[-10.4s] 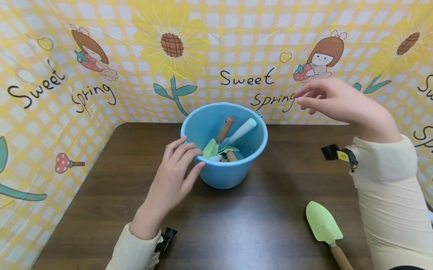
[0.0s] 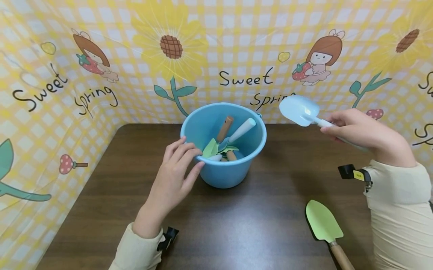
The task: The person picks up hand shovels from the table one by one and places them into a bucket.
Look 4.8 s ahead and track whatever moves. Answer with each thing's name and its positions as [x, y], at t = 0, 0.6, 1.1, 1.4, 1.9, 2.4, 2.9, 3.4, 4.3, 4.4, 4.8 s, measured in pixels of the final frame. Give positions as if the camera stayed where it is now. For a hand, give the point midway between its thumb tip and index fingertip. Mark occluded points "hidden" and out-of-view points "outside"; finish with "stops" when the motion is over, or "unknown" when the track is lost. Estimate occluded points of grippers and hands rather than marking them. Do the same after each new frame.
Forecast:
light blue shovel: [317, 121] [288, 113] [272, 110] [260, 111] [244, 113] [230, 116] [222, 121] [221, 132] [216, 145] stops
right hand: [312, 131] [287, 124] [272, 120] [262, 120] [245, 121] [233, 121] [224, 126] [223, 134] [218, 133] [218, 129] [230, 112]

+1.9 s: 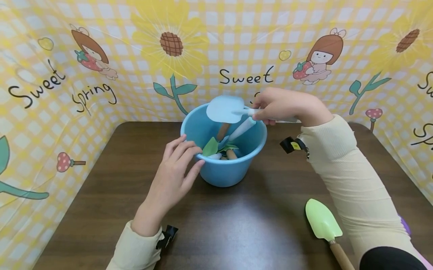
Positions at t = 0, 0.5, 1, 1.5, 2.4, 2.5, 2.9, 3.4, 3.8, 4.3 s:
light blue shovel: [245, 112] [231, 115] [223, 120] [222, 131] [217, 143] stops
right hand: [246, 119] [233, 120] [225, 124] [224, 133] [218, 131] [218, 128] [231, 110] [278, 105] [316, 135] [324, 185]

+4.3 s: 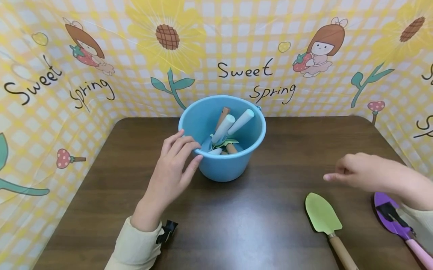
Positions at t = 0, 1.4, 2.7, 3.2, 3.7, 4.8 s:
green shovel with wooden handle: [329, 231] [329, 230] hidden hidden hidden [333, 178]
right hand: [324, 180] [333, 257] unknown

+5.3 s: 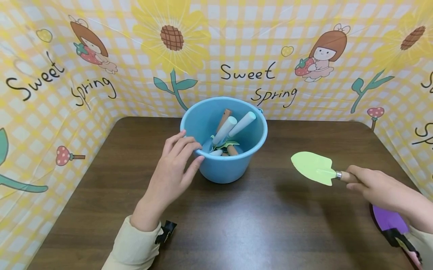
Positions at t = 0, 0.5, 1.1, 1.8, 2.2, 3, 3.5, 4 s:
green shovel with wooden handle: [332, 173] [324, 159] [306, 138] [278, 122] [264, 117] [239, 116] [229, 119] [220, 123]
right hand: [337, 184] [328, 169] [312, 145] [285, 128] [272, 121] [251, 116] [237, 118] [223, 119]

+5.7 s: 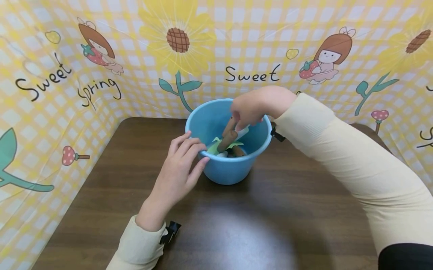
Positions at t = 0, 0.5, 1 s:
right hand: [231, 128] [259, 116] [301, 121]

